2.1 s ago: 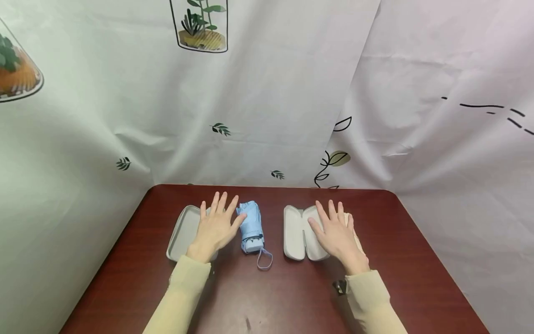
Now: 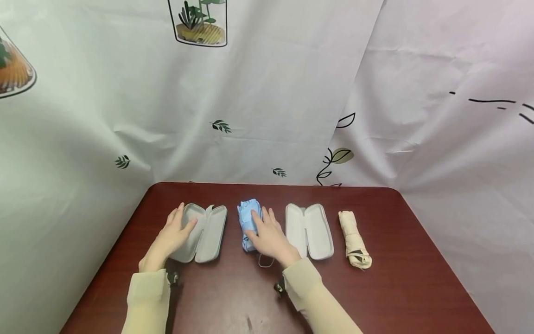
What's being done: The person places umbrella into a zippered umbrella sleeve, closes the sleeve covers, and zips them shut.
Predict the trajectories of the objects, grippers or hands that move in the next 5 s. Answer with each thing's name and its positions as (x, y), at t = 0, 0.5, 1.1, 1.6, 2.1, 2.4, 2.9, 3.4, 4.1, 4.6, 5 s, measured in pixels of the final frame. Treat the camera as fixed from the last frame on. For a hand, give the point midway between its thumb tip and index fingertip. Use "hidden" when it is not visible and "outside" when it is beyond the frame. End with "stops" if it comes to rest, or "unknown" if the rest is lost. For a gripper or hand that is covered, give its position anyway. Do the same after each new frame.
light blue folded umbrella: (249, 225) (249, 224) (250, 224) (250, 226) (249, 227) (249, 226) (242, 213) (219, 200) (212, 206) (213, 214) (214, 218)
left hand: (183, 212) (172, 219) (170, 224) (173, 226) (174, 226) (175, 227) (174, 225) (176, 227) (177, 227) (177, 226) (173, 230)
right hand: (245, 222) (248, 218) (250, 218) (246, 227) (247, 227) (246, 226) (236, 212) (213, 199) (206, 205) (207, 214) (209, 218)

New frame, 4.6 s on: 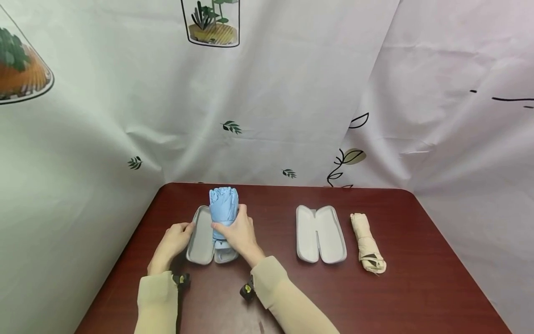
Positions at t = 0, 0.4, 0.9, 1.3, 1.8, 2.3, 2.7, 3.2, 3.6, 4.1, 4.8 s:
light blue folded umbrella: (224, 215) (225, 220) (230, 226) (230, 228) (233, 230) (231, 231) (233, 232) stops
right hand: (218, 216) (220, 219) (225, 225) (226, 228) (233, 221) (228, 222) (230, 223) (231, 225) (233, 227) (234, 230) (236, 223)

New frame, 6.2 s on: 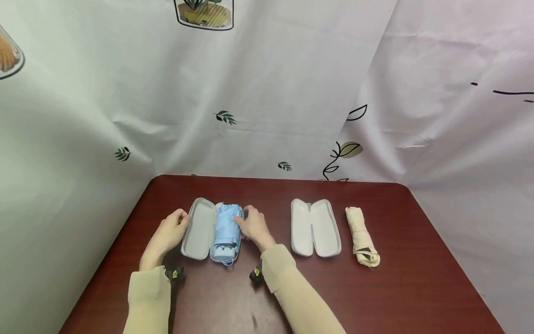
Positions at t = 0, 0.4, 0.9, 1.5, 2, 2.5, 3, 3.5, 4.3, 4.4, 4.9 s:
right hand: (234, 216) (233, 217) (226, 223) (219, 246) (219, 249) (223, 248) (220, 250) (215, 250) (212, 249) (213, 249) (218, 248)

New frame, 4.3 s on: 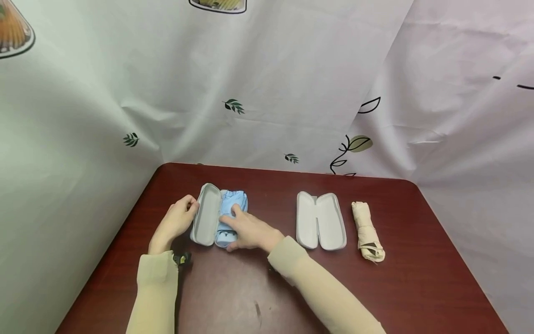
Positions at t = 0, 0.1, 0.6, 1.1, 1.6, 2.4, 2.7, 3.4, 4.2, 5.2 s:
right hand: (218, 238) (218, 239) (224, 238) (223, 239) (216, 237) (222, 238) (220, 238) (215, 234) (217, 239) (227, 230)

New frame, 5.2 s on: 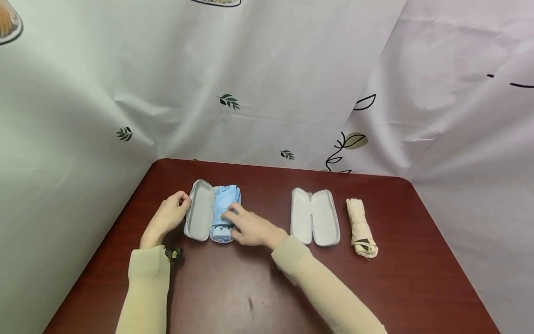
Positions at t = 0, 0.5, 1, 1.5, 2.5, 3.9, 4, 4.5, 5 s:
left hand: (181, 203) (181, 204) (181, 204) (182, 203) (183, 203) (185, 199) (186, 196) (188, 198) (192, 196)
right hand: (221, 226) (220, 224) (223, 224) (224, 222) (216, 222) (232, 207) (235, 205) (234, 211) (234, 214)

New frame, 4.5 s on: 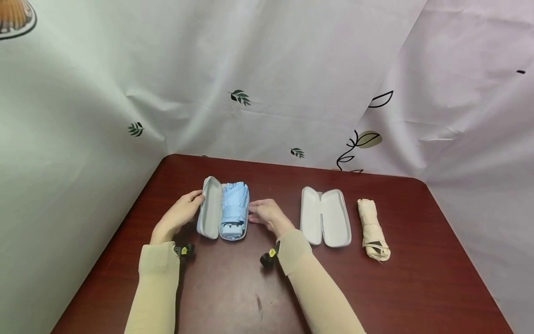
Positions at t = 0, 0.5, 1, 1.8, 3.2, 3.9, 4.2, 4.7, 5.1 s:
light blue zippered umbrella case with grey lining: (221, 210) (223, 210) (229, 210) stops
left hand: (197, 195) (201, 193) (209, 193) (218, 199) (227, 201) (223, 211) (222, 214) (216, 217) (208, 229)
right hand: (243, 209) (242, 212) (242, 212) (243, 212) (241, 201) (240, 191) (228, 201) (225, 219) (226, 218)

